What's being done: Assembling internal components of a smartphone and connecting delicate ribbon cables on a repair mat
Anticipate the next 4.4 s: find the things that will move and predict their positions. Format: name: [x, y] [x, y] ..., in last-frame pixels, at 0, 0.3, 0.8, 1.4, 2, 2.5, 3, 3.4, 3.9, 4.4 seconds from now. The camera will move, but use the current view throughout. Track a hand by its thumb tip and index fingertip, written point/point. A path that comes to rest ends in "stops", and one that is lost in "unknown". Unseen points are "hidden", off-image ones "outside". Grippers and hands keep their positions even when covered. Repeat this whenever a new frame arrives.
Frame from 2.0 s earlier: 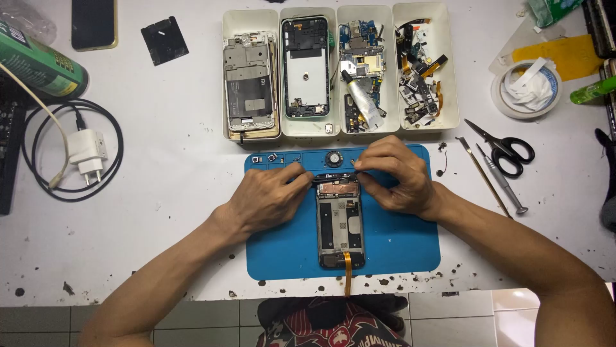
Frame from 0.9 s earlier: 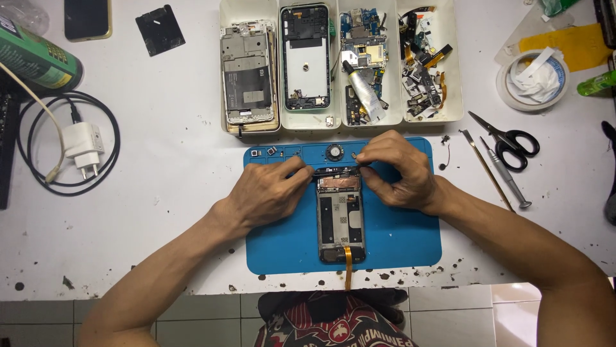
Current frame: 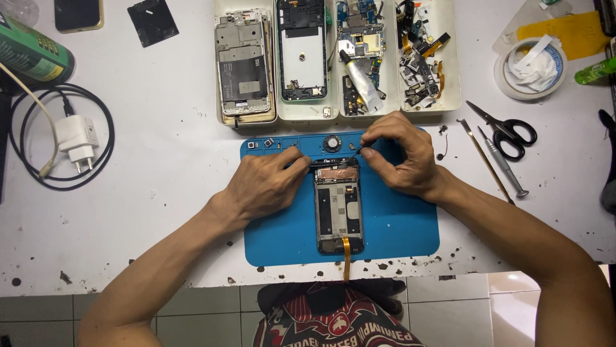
right hand: [362, 146]/[364, 136] [360, 147]/[362, 138] [354, 156]/[354, 145] [355, 158]/[353, 151] [358, 155]/[355, 151] [368, 147]/[366, 139] [360, 150]/[359, 144] [362, 150]/[359, 145] [356, 155]/[355, 147] [358, 153]/[356, 149]

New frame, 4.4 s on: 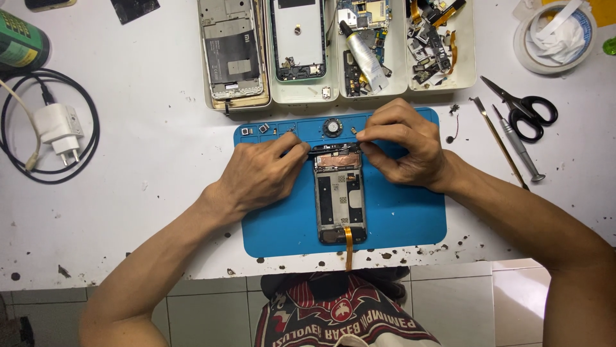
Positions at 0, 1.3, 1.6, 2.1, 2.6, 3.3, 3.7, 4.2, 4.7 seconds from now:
small black-handled screwdriver: [361, 142] [363, 142] [360, 147] [357, 147] [368, 139] [377, 144] [375, 146] [369, 151] [369, 151]
right hand: [360, 138]/[357, 134] [358, 142]/[356, 136] [361, 144]/[360, 143] [355, 146]/[353, 142] [370, 134]/[372, 128] [377, 141]/[377, 139] [379, 144]/[375, 142] [380, 149]/[373, 149] [378, 148]/[373, 148]

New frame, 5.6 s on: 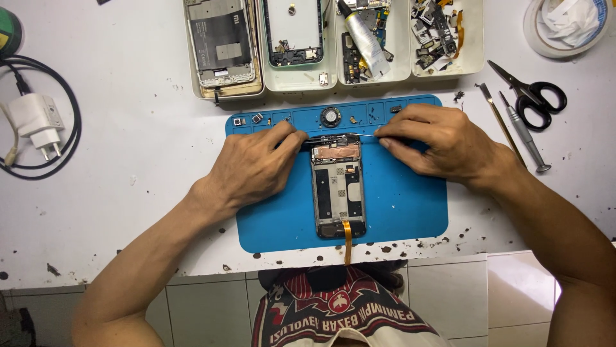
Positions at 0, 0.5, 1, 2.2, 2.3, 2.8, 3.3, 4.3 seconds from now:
black tweezers: [312, 142] [311, 142] [309, 140] [352, 116] [355, 115] [356, 116] [352, 114] [264, 147]
small black-handled screwdriver: [375, 136] [375, 138] [377, 155] [410, 186] [410, 186] [412, 187] [407, 188] [397, 166]
left hand: [294, 140]/[300, 140] [293, 139]/[297, 139] [292, 138]/[296, 138] [323, 119]/[332, 120] [324, 117]/[335, 118] [326, 115]/[334, 117] [324, 121]/[335, 114] [259, 165]/[262, 147]
right hand: [381, 138]/[377, 135] [381, 138]/[377, 137] [382, 154]/[378, 151] [395, 178]/[391, 177] [395, 177]/[391, 177] [396, 177]/[392, 177] [396, 178]/[392, 177] [389, 159]/[397, 159]

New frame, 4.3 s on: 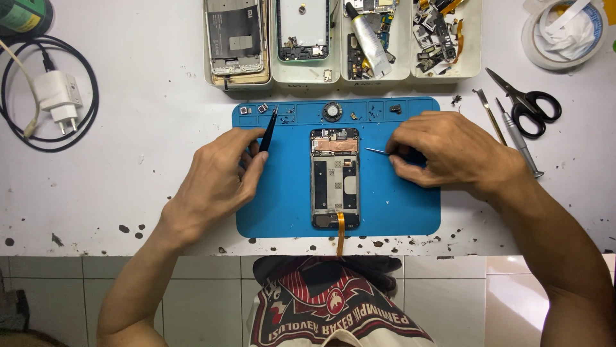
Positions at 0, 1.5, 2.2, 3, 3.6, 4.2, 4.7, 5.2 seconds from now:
black tweezers: [268, 135] [268, 140] [267, 146] [331, 211] [347, 172] [447, 81] [404, 148] [395, 151]
small black-handled screwdriver: [390, 153] [384, 140] [383, 139] [388, 147] [388, 147] [388, 147] [388, 147] hidden
left hand: [262, 151]/[266, 134] [279, 165]/[268, 163] [273, 156]/[265, 149] [334, 213]/[344, 207] [347, 189]/[353, 171] [319, 149]/[322, 136] [272, 98]/[280, 93] [321, 148]/[327, 136]
right hand: [386, 155]/[394, 155] [376, 137]/[388, 138] [374, 139]/[386, 138] [360, 200]/[347, 203] [372, 175]/[356, 175] [417, 103]/[413, 95] [397, 149]/[398, 142] [365, 151]/[364, 156]

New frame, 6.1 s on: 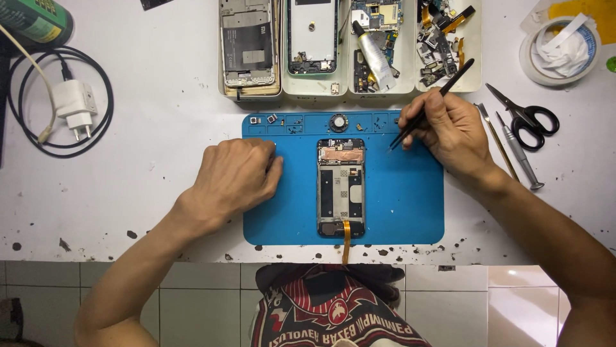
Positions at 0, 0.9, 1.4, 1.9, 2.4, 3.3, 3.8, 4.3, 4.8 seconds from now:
black tweezers: [430, 105] [410, 103] [411, 102] [412, 103] [413, 102] [408, 102] [410, 101] [412, 101] [415, 98]
left hand: [274, 155]/[263, 168] [329, 162]/[327, 146] [330, 160]/[326, 146] [328, 159]/[325, 148] [328, 159]/[325, 147] [328, 160]/[326, 148] [328, 160]/[329, 143] [327, 158]/[333, 137] [312, 137]/[319, 130]
right hand: [435, 92]/[410, 112] [385, 112]/[384, 107] [386, 110]/[385, 107] [388, 111]/[386, 108] [389, 111]/[387, 106] [384, 112]/[384, 103] [387, 112]/[386, 105] [390, 111]/[388, 104] [393, 107]/[393, 101]

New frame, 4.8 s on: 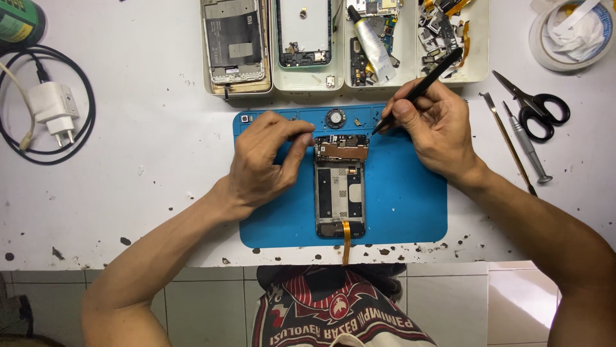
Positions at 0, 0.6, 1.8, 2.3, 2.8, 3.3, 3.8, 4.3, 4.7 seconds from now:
black tweezers: [417, 91] [429, 83] [413, 101] [406, 129] [402, 200] stops
phone motherboard with copper shield: [342, 148] [350, 133] [337, 156] [320, 130] [318, 126] [319, 126] [343, 134] [351, 135] [347, 140]
left hand: [307, 136]/[314, 128] [291, 124]/[288, 149] [328, 153]/[329, 135] [307, 133]/[312, 113] [301, 128]/[304, 112] [306, 130]/[299, 111] [331, 140]/[313, 110] [316, 141]/[317, 120] [313, 142]/[313, 125]
right hand: [393, 101]/[393, 94] [416, 85]/[413, 80] [388, 111]/[385, 105] [401, 144]/[400, 111] [400, 193]/[391, 133] [391, 202]/[386, 123] [355, 158]/[347, 133] [368, 143]/[364, 143] [362, 149]/[354, 145]

